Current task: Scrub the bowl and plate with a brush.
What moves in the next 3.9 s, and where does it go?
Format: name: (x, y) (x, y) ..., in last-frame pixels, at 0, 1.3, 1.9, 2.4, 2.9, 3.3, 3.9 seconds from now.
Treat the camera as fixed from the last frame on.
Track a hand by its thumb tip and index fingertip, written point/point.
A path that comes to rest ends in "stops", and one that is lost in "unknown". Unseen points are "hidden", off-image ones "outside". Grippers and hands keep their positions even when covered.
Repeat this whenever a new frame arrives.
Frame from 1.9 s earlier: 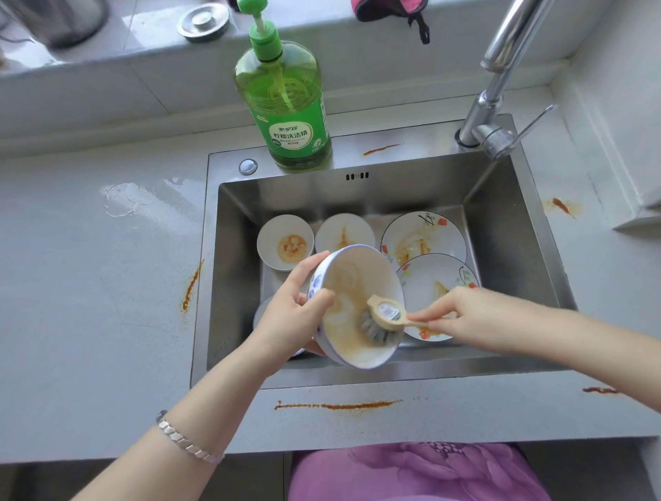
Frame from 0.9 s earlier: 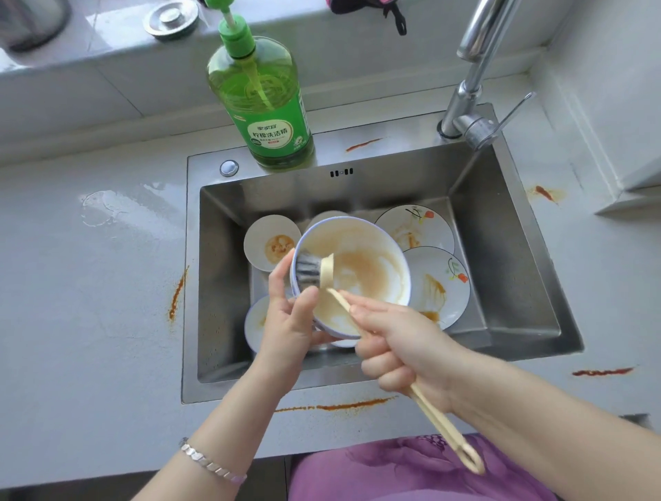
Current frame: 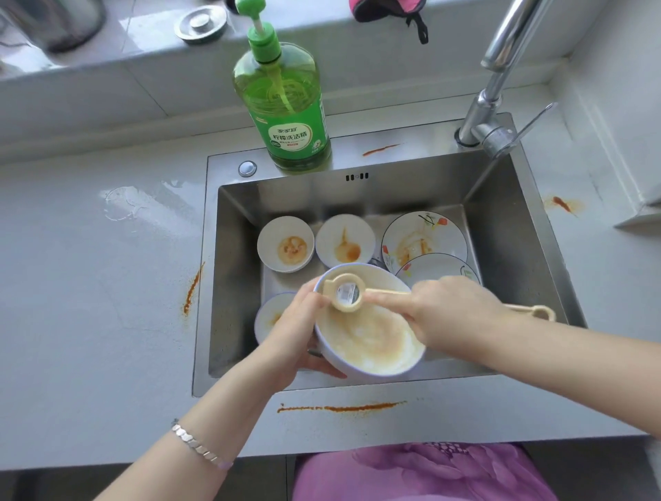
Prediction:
long-handled dish brush: (349, 293) (439, 233) (449, 244) (373, 295) (402, 260) (360, 285) (370, 246)
blue-patterned white bowl: (369, 323) (355, 297) (396, 284) (369, 280) (353, 294) (351, 284) (337, 285)
left hand: (330, 299)/(344, 276) (310, 285)/(329, 265) (417, 321)/(411, 297) (383, 314)/(372, 295) (354, 321)/(355, 297) (351, 311)/(352, 287) (341, 311)/(342, 286)
right hand: (397, 324)/(347, 301) (426, 287)/(438, 240) (424, 275)/(433, 253) (411, 323)/(384, 301) (435, 289)/(409, 268) (400, 311)/(371, 288) (409, 268)/(379, 252)

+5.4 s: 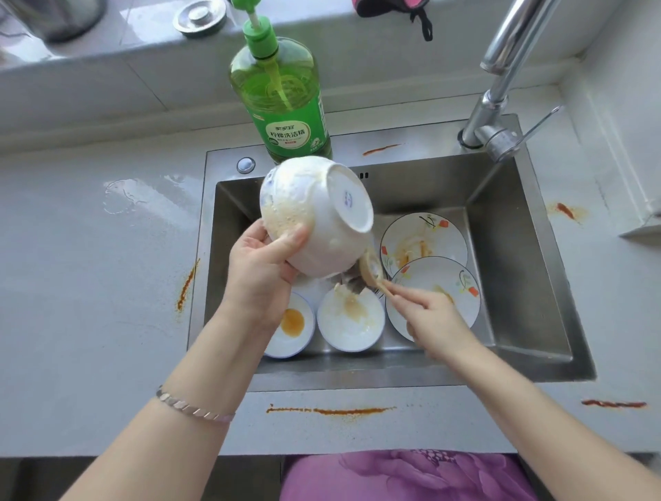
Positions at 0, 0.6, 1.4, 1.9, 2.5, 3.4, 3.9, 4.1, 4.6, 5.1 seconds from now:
long-handled dish brush: (371, 271) (384, 233) (391, 225) (356, 244) (345, 270) (366, 270) (382, 258) (375, 272) (418, 281) (428, 291)
blue-patterned white bowl: (316, 216) (333, 265) (337, 265) (310, 246) (294, 231) (303, 225) (322, 293) (319, 304) (334, 310) (346, 317)
left hand: (317, 229)/(302, 210) (329, 267)/(328, 249) (334, 264)/(331, 246) (317, 235)/(318, 231) (298, 221)/(296, 214) (305, 224)/(304, 215) (314, 313)/(313, 296) (312, 324)/(314, 310) (331, 328)/(326, 328) (352, 336)/(349, 341)
right hand: (393, 296)/(376, 280) (410, 268)/(391, 244) (412, 257)/(394, 235) (377, 287)/(362, 251) (362, 315)/(345, 280) (379, 304)/(368, 277) (409, 287)/(391, 265) (404, 291)/(381, 272) (440, 301)/(422, 288) (453, 313)/(436, 297)

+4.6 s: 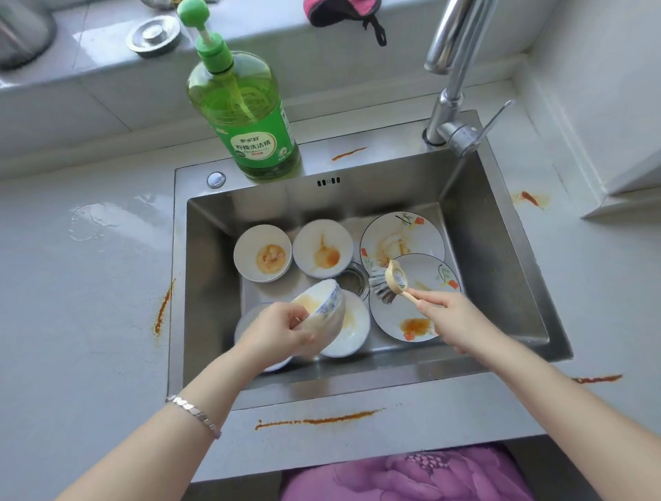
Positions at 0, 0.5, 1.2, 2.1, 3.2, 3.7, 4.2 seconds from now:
long-handled dish brush: (395, 280) (406, 288) (360, 256) (397, 190) (361, 289) (332, 289) (345, 313)
blue-patterned white bowl: (318, 316) (333, 322) (339, 343) stops
blue-patterned white bowl: (322, 248) (322, 248) (322, 248) (354, 259) (336, 282) (353, 293) (331, 289)
left hand: (313, 336)/(309, 336) (338, 341)/(335, 346) (309, 273)/(296, 273) (315, 281)/(314, 248) (308, 291)/(290, 248) (320, 300)/(308, 254) (300, 299)/(288, 255)
right hand: (418, 298)/(400, 286) (431, 308)/(414, 293) (376, 275)/(360, 261) (399, 252)/(398, 200) (398, 294)/(369, 291) (369, 296)/(338, 289) (376, 324)/(351, 317)

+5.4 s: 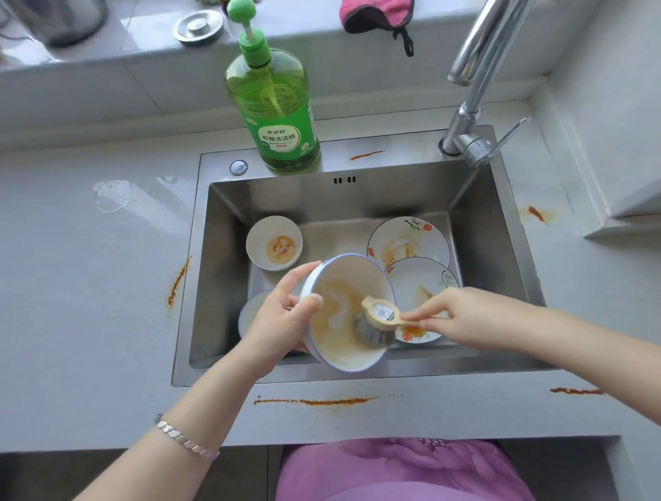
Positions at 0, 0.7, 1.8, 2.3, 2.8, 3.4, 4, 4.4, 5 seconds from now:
long-handled dish brush: (382, 315) (391, 234) (373, 320) (351, 330) (367, 298) (368, 282) (336, 276) (358, 271) (337, 251)
blue-patterned white bowl: (349, 312) (348, 284) (347, 305) (356, 311) (360, 327) (352, 294) (354, 298) (345, 287) (351, 278)
left hand: (321, 295)/(326, 261) (324, 244)/(328, 243) (320, 291)/(326, 248) (333, 290)/(342, 255) (324, 303)/(340, 276) (314, 275)/(327, 256) (314, 284)/(329, 259) (306, 278)/(312, 250) (314, 272)/(317, 242)
right hand: (411, 321)/(387, 322) (397, 299)/(393, 250) (397, 319)/(376, 326) (378, 340)/(357, 341) (408, 297)/(365, 288) (446, 325)/(394, 303) (366, 283)/(338, 274) (383, 282)/(362, 270) (354, 278)/(337, 263)

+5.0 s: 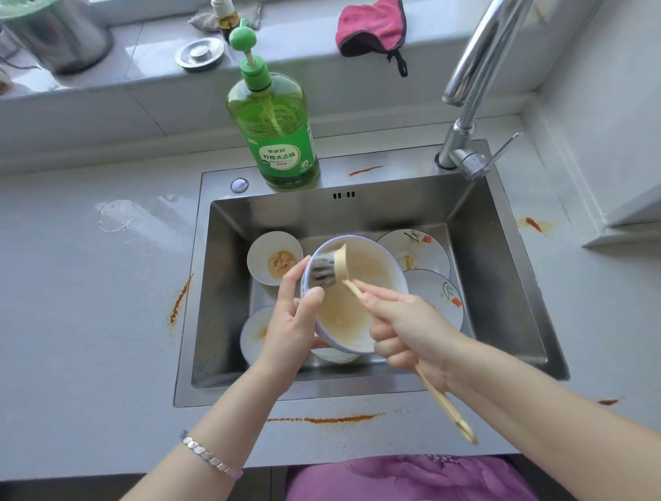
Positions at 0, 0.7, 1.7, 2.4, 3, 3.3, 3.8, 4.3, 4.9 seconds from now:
long-handled dish brush: (340, 267) (366, 284) (422, 260) (397, 266) (371, 282) (397, 256) (354, 288) (355, 243) (369, 255)
blue-patterned white bowl: (354, 293) (340, 305) (374, 304) (354, 299) (336, 300) (340, 286) (323, 291) (309, 242) (309, 231)
left hand: (317, 288)/(319, 258) (302, 293)/(306, 263) (377, 356)/(381, 346) (344, 313)/(350, 299) (332, 315)/(334, 297) (326, 311)/(324, 282) (316, 275)/(316, 272) (309, 236)/(307, 232) (306, 226)/(300, 222)
right hand: (357, 294)/(339, 279) (407, 295)/(368, 268) (401, 293)/(409, 265) (423, 298)/(399, 271) (408, 309)/(382, 284) (424, 277)/(404, 263) (382, 320)/(357, 289) (375, 283)/(359, 250) (376, 295)/(366, 266)

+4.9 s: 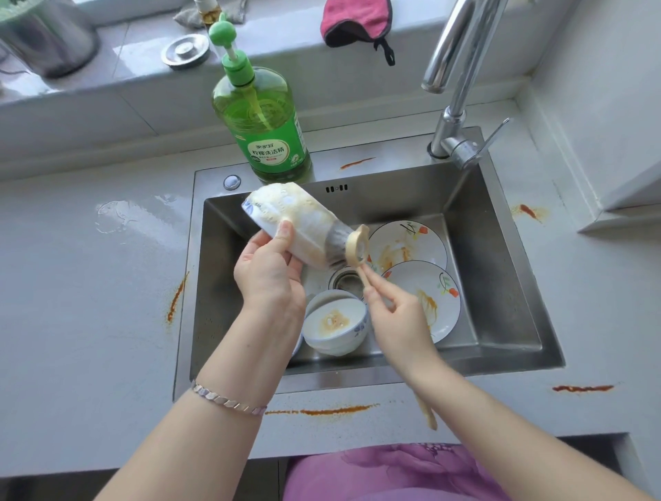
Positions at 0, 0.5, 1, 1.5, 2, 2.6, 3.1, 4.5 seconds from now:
long-handled dish brush: (356, 248) (387, 265) (372, 276) (354, 279) (401, 264) (393, 257) (360, 264) (343, 206)
blue-patterned white bowl: (294, 225) (322, 257) (320, 320) (305, 298) (310, 277) (327, 256) (329, 256) hidden
left hand: (291, 221)/(284, 217) (293, 260)/(299, 256) (310, 327)/(310, 318) (303, 306)/(303, 298) (306, 283)/(313, 279) (321, 279)/(323, 281) (322, 274)/(324, 274) (252, 290)/(244, 247)
right hand: (363, 288)/(354, 259) (401, 294)/(385, 275) (397, 298)/(374, 284) (385, 309)/(364, 286) (417, 283)/(403, 273) (407, 274)/(396, 261) (372, 280)/(362, 268) (332, 247)/(346, 209)

